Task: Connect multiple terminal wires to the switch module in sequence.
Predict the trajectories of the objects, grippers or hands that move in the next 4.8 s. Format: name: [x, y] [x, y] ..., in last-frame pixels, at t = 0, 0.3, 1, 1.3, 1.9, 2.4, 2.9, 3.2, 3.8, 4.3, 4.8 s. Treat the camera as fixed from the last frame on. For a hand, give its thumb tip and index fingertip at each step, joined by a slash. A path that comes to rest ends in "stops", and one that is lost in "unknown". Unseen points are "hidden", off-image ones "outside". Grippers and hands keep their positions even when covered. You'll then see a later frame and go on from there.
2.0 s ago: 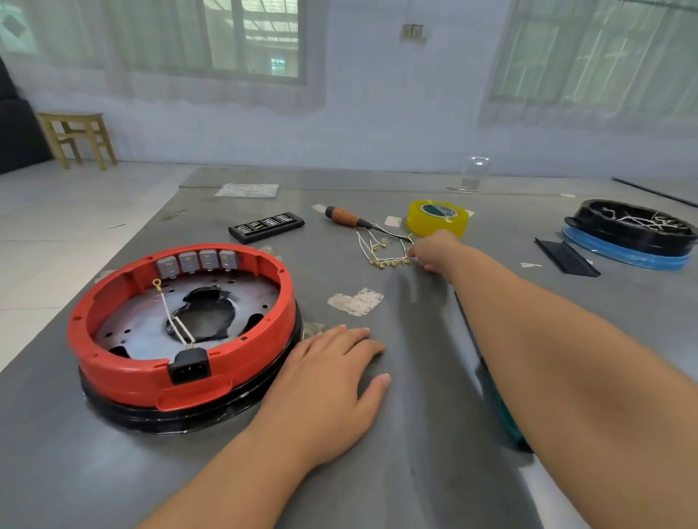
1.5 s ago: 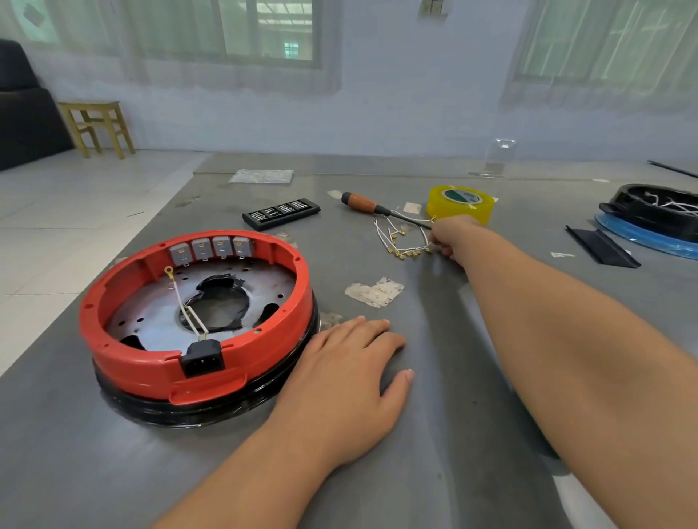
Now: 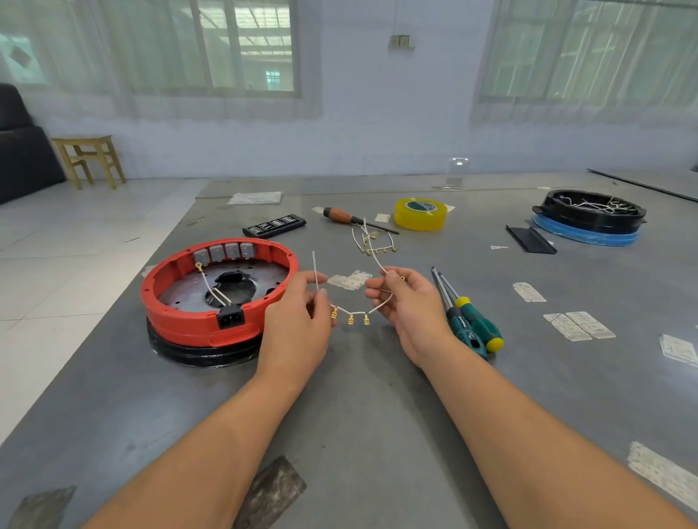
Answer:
white wire harness with brass terminals: [373, 311] [382, 316] [390, 353] [390, 355] [383, 350] [377, 269] [370, 247] [372, 248] [356, 236] [271, 232] [255, 225]
left hand: [320, 291]/[329, 282] [327, 298]/[326, 279] [321, 276]/[325, 252] [324, 270]/[328, 251] [308, 273]/[308, 276] [297, 271]/[297, 269] [297, 268]/[289, 260] [300, 275]/[298, 256] [291, 276]/[295, 259] [259, 251]/[255, 233] [247, 253]/[244, 236]
right hand: [390, 273]/[380, 271] [387, 274]/[378, 272] [369, 288]/[362, 292] [366, 288]/[359, 295] [356, 292]/[349, 301] [368, 282]/[363, 273] [368, 284]/[363, 272] [374, 284]/[378, 272] [366, 275]/[376, 260] [322, 265]/[315, 263] [254, 263]/[255, 268]

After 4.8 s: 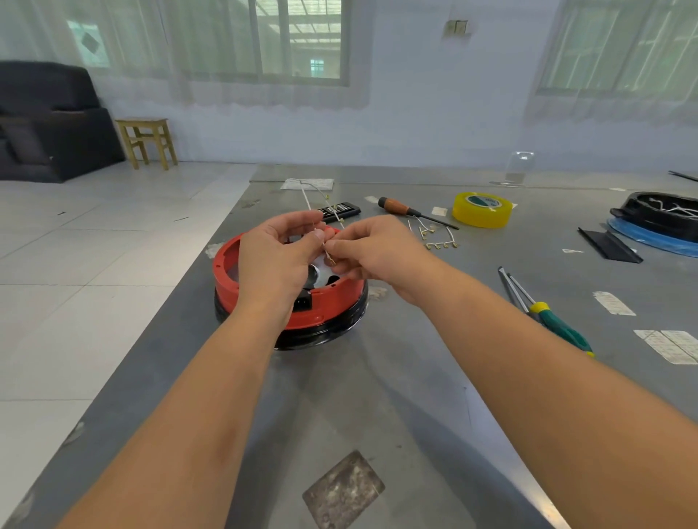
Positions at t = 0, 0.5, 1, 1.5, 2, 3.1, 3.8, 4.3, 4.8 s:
round red and black appliance housing: [297, 289] [297, 289] [297, 289] [297, 289] [287, 282] [354, 301] stops
white wire harness with brass terminals: [332, 209] [324, 207] [319, 234] [309, 275] [417, 261] [439, 351] [434, 355] [432, 357] [425, 358]
left hand: [321, 238]/[320, 219] [305, 235]/[307, 223] [311, 240]/[315, 237] [300, 249]/[300, 243] [262, 279]/[277, 276] [296, 266]/[299, 247] [283, 263]/[290, 249] [281, 264]/[292, 250] [278, 267]/[290, 251]
right hand: [328, 248]/[328, 253] [323, 255]/[323, 255] [341, 258]/[328, 249] [312, 271]/[308, 269] [315, 269]/[313, 274] [321, 293]/[320, 293] [318, 292]/[317, 292] [312, 295]/[321, 274] [312, 296]/[335, 281]

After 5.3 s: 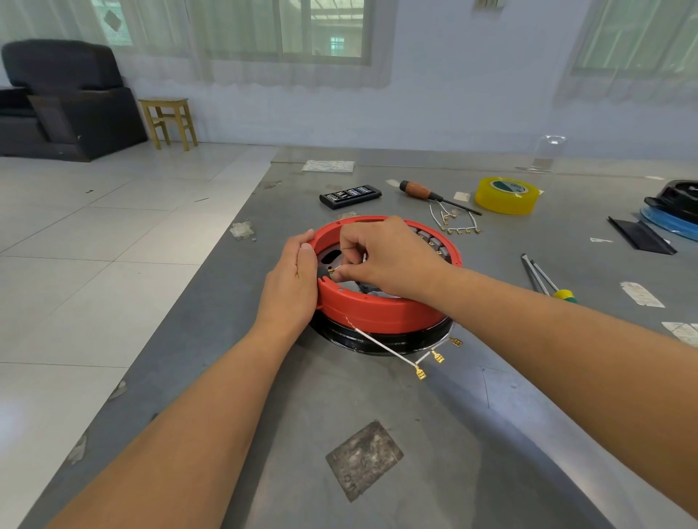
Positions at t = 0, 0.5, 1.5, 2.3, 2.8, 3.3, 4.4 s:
round red and black appliance housing: [378, 286] [379, 286] [379, 287] [385, 285] [381, 284] [357, 273] [364, 214]
white wire harness with brass terminals: [445, 340] [445, 330] [446, 336] [437, 333] [452, 312] [434, 275] [368, 306]
left hand: [300, 245]/[312, 230] [300, 246]/[313, 231] [299, 246]/[313, 230] [349, 271]/[364, 276] [345, 276]/[352, 307] [293, 257]/[268, 242] [293, 209]/[291, 174]
right hand: [333, 276]/[358, 262] [345, 272]/[347, 270] [340, 275]/[341, 274] [419, 299]/[451, 334] [432, 285]/[442, 301] [415, 245]/[420, 261] [418, 258]/[422, 247]

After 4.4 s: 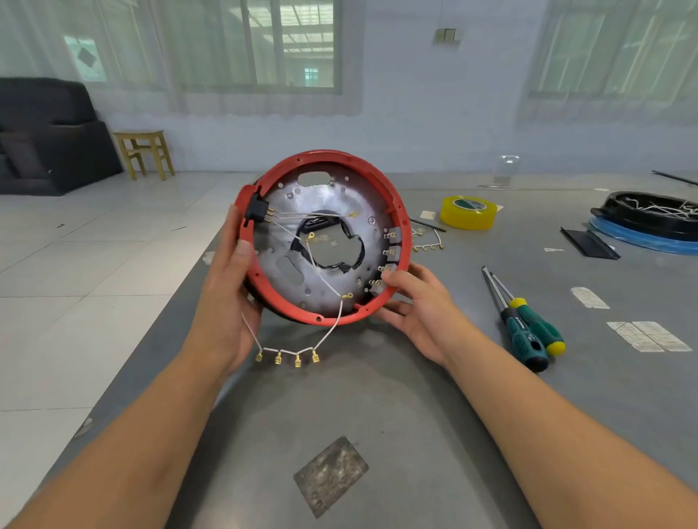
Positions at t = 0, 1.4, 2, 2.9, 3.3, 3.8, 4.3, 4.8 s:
round red and black appliance housing: [325, 239] [331, 223] [341, 228] [331, 227] [343, 229] stops
white wire harness with brass terminals: [334, 325] [350, 294] [413, 240] [381, 261] [416, 227] [416, 236] [395, 269] [384, 280]
left hand: [256, 238]/[253, 206] [318, 275]/[298, 261] [316, 274]/[277, 248] [309, 262]/[271, 251] [316, 265]/[279, 247] [315, 265]/[277, 243] [309, 263]/[271, 239] [314, 261]/[276, 236]
right hand: [380, 277]/[385, 266] [337, 296]/[339, 310] [408, 247]/[402, 245] [378, 272]/[370, 281] [413, 231]/[401, 227] [413, 243]/[407, 235] [408, 228]/[420, 216] [366, 198]/[367, 203]

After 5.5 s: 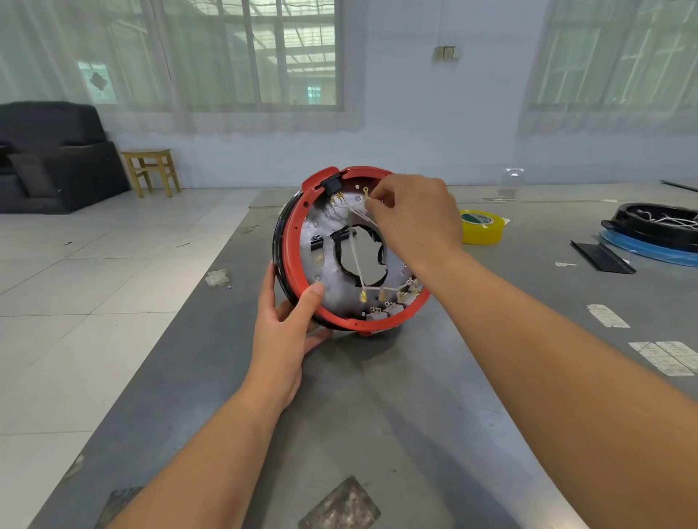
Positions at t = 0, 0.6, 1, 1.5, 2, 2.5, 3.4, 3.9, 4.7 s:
round red and black appliance housing: [354, 249] [356, 249] [355, 248] [359, 248] [397, 250] [394, 251] [357, 244] [386, 249] [393, 251]
white wire harness with brass terminals: [401, 287] [374, 296] [362, 307] [357, 308] [354, 303] [356, 300] [375, 287] [371, 299] [374, 301]
left hand: [321, 285]/[281, 259] [313, 285]/[290, 282] [298, 271]/[273, 261] [305, 273]/[289, 259] [367, 332]/[325, 277] [368, 334]/[327, 281] [319, 290]/[314, 274] [337, 300]/[331, 278] [342, 303]/[334, 274]
right hand: [377, 193]/[373, 198] [386, 280]/[386, 272] [369, 306]/[370, 307] [362, 306]/[364, 308] [357, 304]/[352, 314] [358, 297]/[354, 309] [380, 285]/[374, 289] [381, 294]/[372, 296] [386, 294]/[378, 300]

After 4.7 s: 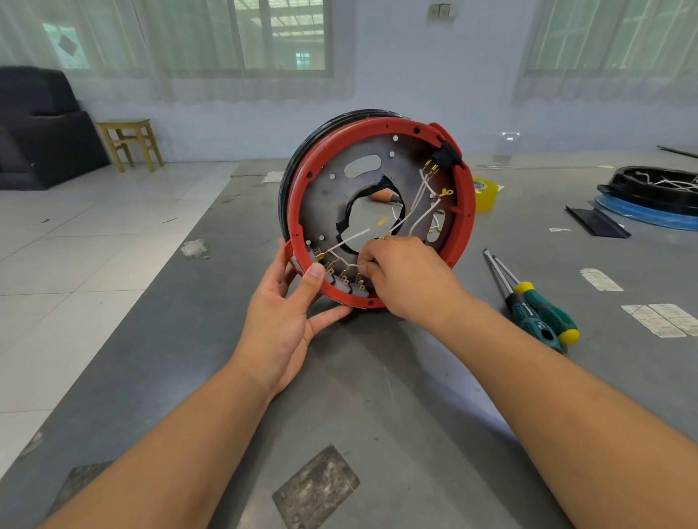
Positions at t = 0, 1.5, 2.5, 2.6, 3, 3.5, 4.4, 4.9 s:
left hand: [322, 268]/[313, 238] [319, 267]/[308, 237] [320, 267]/[307, 233] [321, 267]/[306, 233] [322, 268]/[298, 237] [332, 276]/[294, 235] [332, 278]/[296, 238] [329, 282]/[297, 243]
right hand: [370, 259]/[361, 266] [363, 258]/[350, 257] [361, 252]/[353, 247] [357, 253]/[353, 250] [349, 262]/[344, 264] [354, 262]/[351, 266] [355, 261]/[351, 259] [353, 258]/[350, 253]

